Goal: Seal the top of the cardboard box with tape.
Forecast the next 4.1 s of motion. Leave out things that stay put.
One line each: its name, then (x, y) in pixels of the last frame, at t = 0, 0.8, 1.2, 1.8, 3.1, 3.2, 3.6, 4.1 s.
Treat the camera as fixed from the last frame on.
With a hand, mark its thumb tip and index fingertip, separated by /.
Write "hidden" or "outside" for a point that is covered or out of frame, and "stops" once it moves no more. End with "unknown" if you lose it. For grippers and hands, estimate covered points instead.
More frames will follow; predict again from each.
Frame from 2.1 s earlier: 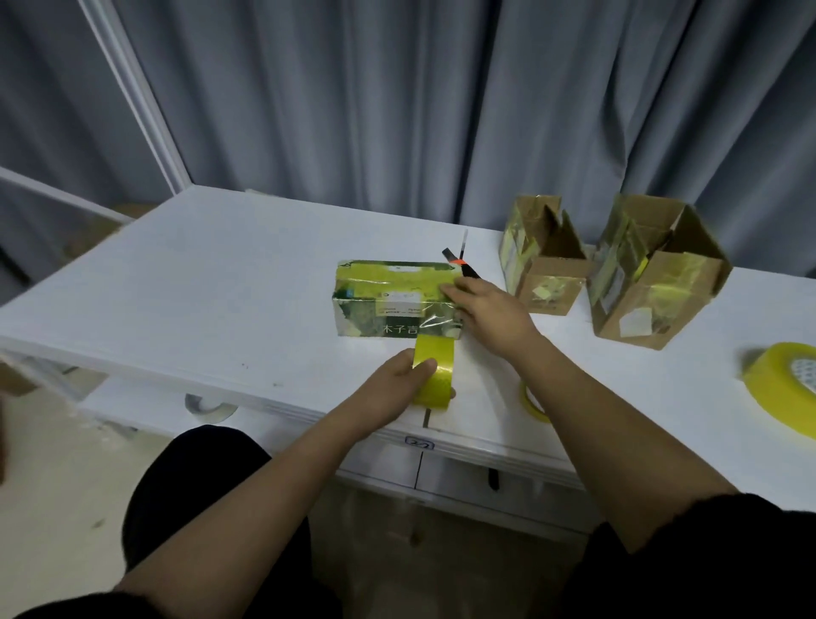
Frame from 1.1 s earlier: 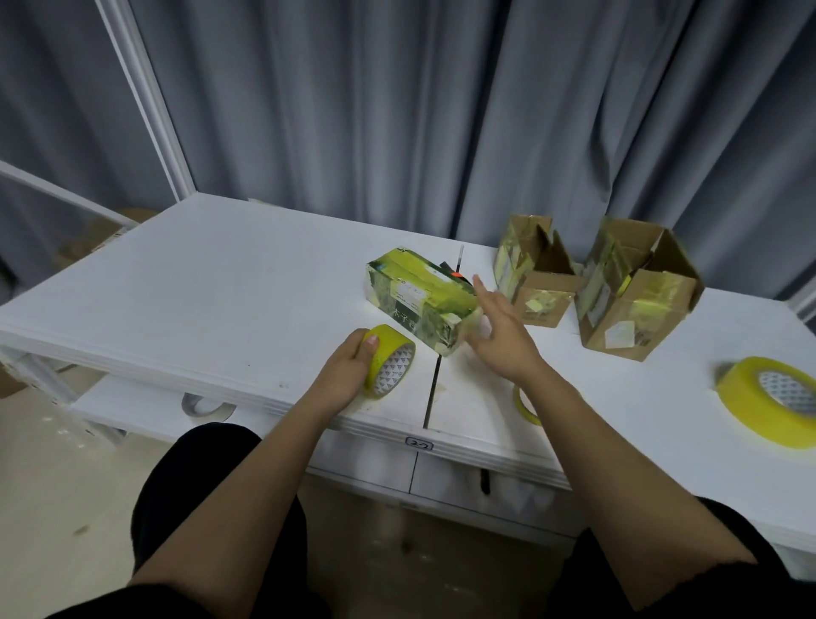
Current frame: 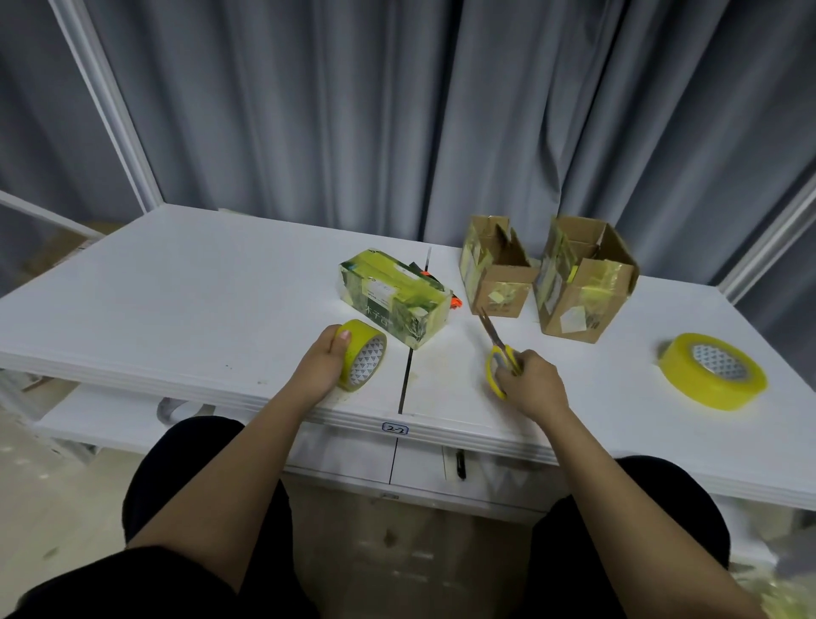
yellow-handled scissors: (498, 354) (431, 366) (419, 355) (413, 351) (426, 372) stops
left hand: (344, 327)/(350, 328) (340, 336)/(349, 333) (340, 338)/(350, 333) (339, 338)/(350, 333) (338, 340)/(351, 334) stops
right hand: (498, 367)/(512, 371) (414, 361)/(441, 390) (392, 348)/(404, 355) (392, 353)/(418, 359) (387, 294)/(395, 278) (384, 299)/(395, 278) (384, 338)/(396, 278) (404, 338)/(422, 285)

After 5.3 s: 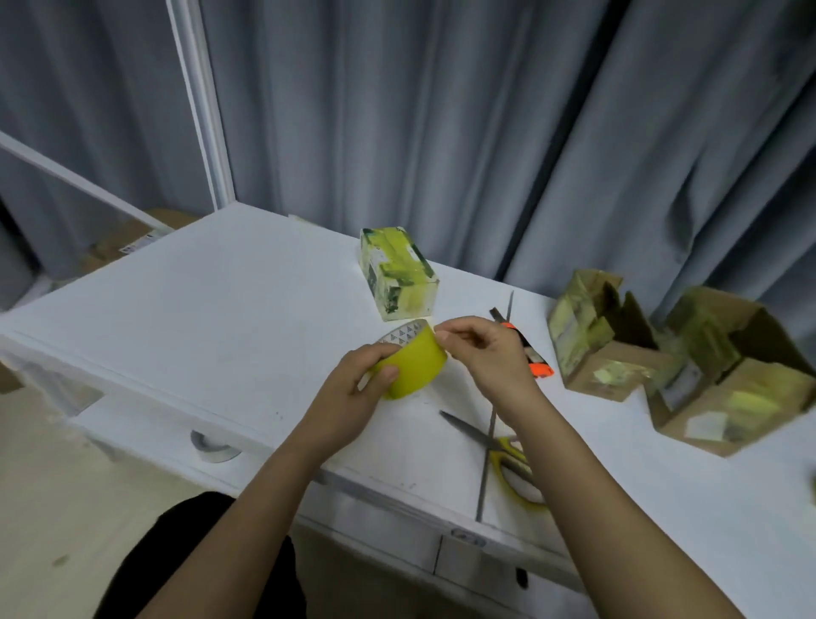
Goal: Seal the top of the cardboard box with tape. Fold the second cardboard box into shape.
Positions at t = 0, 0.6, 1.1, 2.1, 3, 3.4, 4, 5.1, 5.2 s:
small yellow tape roll: (411, 359) (589, 463) (491, 393) (420, 349) (461, 395) (467, 402) stops
orange and black utility knife: (524, 346) (524, 346) (524, 346) (524, 333) (660, 415) stops
small brown cardboard box: (603, 336) (603, 336) (603, 336) (603, 336) (611, 422) (587, 475) (538, 464) (578, 490) (593, 495)
left hand: (396, 367)/(407, 353) (562, 444)/(577, 453) (471, 426)/(485, 426) (412, 375)/(424, 370) (491, 417)/(518, 358) (661, 494)/(651, 481) (608, 494)/(598, 473) (637, 522)/(629, 513) (641, 538)/(638, 526)
right hand: (437, 336)/(435, 331) (626, 438)/(659, 395) (555, 460)/(589, 399) (509, 358)/(506, 342) (651, 474)/(655, 481) (728, 527)/(725, 525) (634, 487)/(623, 483) (724, 501)/(687, 473) (742, 492)/(683, 450)

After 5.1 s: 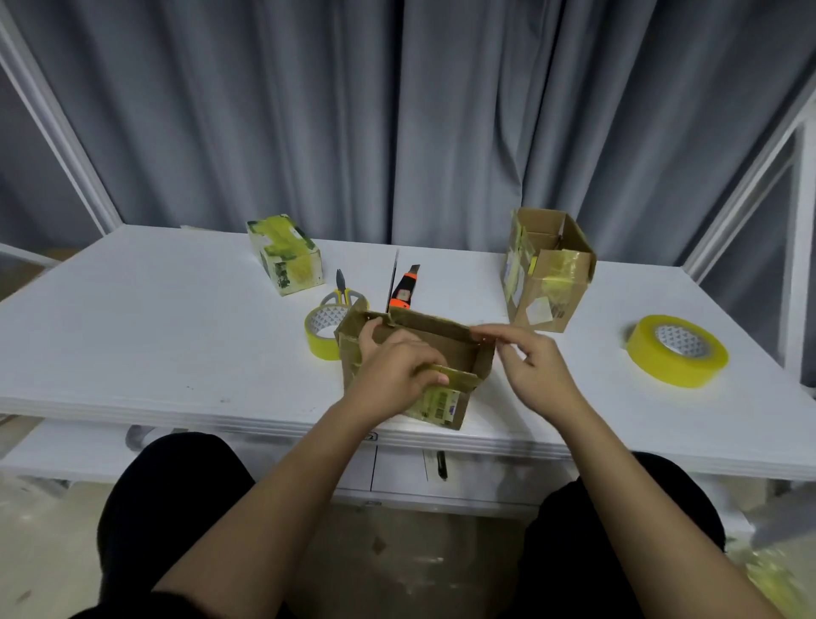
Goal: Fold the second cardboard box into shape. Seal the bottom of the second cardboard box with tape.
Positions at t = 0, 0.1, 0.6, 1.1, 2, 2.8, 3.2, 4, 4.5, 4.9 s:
small yellow tape roll: (329, 332) (329, 332) (329, 332) (329, 332) (329, 332) (342, 321) (332, 331) (329, 360) (275, 339) (249, 337)
small brown cardboard box: (414, 365) (422, 364) (423, 355) (440, 347) (425, 336) (435, 315) stops
left hand: (450, 372)/(447, 369) (451, 380)/(451, 374) (380, 342)/(409, 333) (392, 346)/(407, 330) (464, 335)/(465, 329) (359, 333)/(340, 303) (328, 349)/(341, 337) (334, 363)/(325, 369) (290, 339)/(276, 341) (273, 337)/(257, 325)
right hand: (502, 341)/(469, 327) (515, 333)/(473, 315) (467, 335)/(452, 328) (469, 352)/(464, 298) (466, 349)/(465, 338) (460, 334)/(464, 296) (438, 346)/(425, 318) (343, 310)/(341, 310) (335, 282)/(330, 282) (326, 349)/(314, 331)

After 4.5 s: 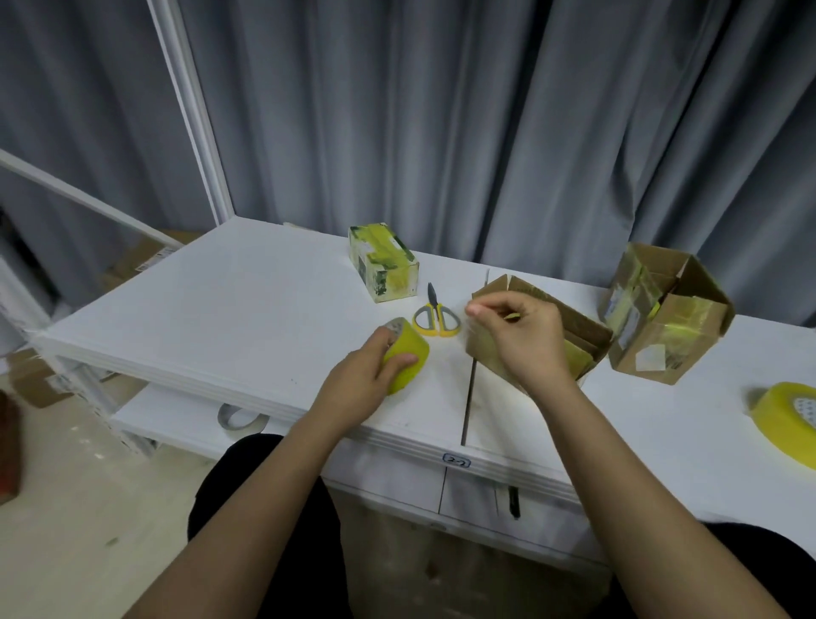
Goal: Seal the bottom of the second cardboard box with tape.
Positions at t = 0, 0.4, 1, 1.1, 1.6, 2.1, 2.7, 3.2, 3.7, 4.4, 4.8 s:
small yellow tape roll: (402, 354) (358, 343) (367, 328) (361, 327) (373, 330) (373, 330) (373, 330) (393, 340) (428, 369) (436, 364) (436, 364)
left hand: (409, 354)/(394, 354) (378, 346)/(361, 331) (374, 338)/(355, 325) (366, 338)/(353, 325) (398, 385)/(377, 377) (393, 384)/(382, 388) (350, 371)/(349, 377) (308, 357)/(310, 360) (326, 342)/(331, 349) (338, 334)/(342, 339) (340, 331)/(342, 336)
right hand: (467, 305)/(469, 306) (435, 367)/(427, 348) (427, 332)/(418, 317) (418, 357)/(407, 337) (408, 410)/(391, 372) (406, 416)/(386, 374) (425, 374)/(417, 348) (394, 365)/(397, 357) (424, 389)/(423, 384) (419, 308)/(421, 312) (425, 313)/(440, 312)

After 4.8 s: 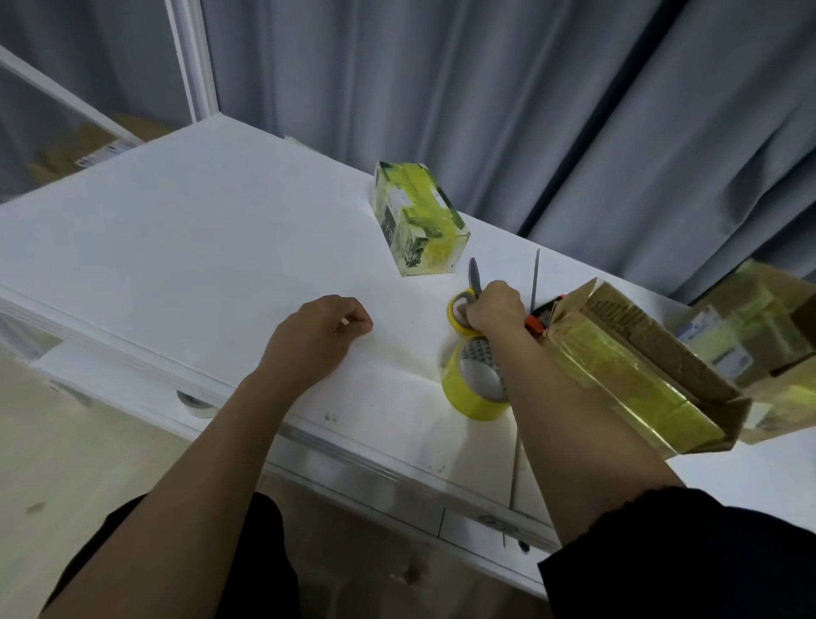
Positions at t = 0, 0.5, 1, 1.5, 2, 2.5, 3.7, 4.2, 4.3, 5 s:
small yellow tape roll: (479, 379) (479, 379) (452, 373) (447, 372) (438, 356) (440, 345) (433, 354) (421, 342) stops
yellow-handled scissors: (474, 299) (488, 257) (513, 306) (448, 339) (433, 363) (438, 324) (416, 360) (408, 342) stops
left hand: (362, 320)/(365, 328) (360, 324)/(365, 334) (404, 309)/(407, 316) (306, 351)/(320, 365) (294, 347)/(306, 361) (308, 349)/(312, 362) (297, 345)/(315, 354) (277, 328)/(303, 326) (277, 325)/(299, 326) (269, 324)/(295, 325)
right hand: (466, 301)/(485, 301) (488, 248)/(489, 285) (517, 332)/(530, 309) (444, 368)/(471, 348) (448, 381)/(465, 377) (448, 341)/(467, 328) (444, 322)/(436, 335) (442, 323)/(438, 336) (436, 325)/(433, 332) (424, 322)/(430, 325)

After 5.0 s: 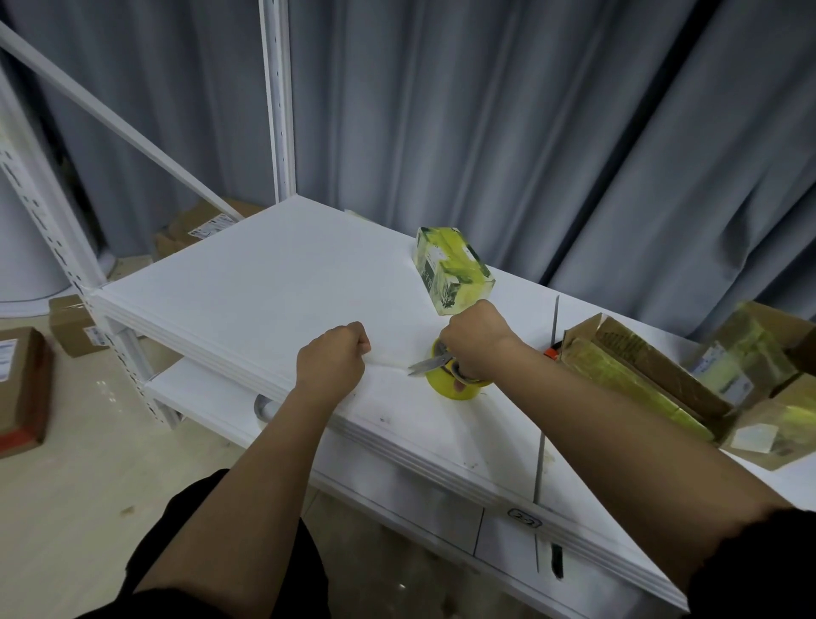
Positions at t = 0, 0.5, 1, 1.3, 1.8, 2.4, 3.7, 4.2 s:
small yellow tape roll: (455, 370) (454, 367) (452, 362) (446, 372) (453, 402) (451, 418) (448, 413) (451, 410)
yellow-handled scissors: (445, 362) (445, 361) (455, 367) (461, 383) (504, 376) (505, 396) (503, 398) (511, 401)
left hand: (342, 344)/(360, 346) (341, 348)/(357, 348) (355, 339)/(360, 349) (363, 342)/(366, 350) (412, 321)/(436, 327) (448, 311)/(460, 346) (435, 288)/(459, 282) (452, 291)/(471, 288)
right hand: (458, 345)/(463, 347) (468, 346)/(459, 349) (468, 357)/(470, 349) (469, 377)/(475, 356) (495, 404)/(533, 369) (491, 428)/(539, 401) (480, 431)/(520, 394) (488, 435)/(525, 404)

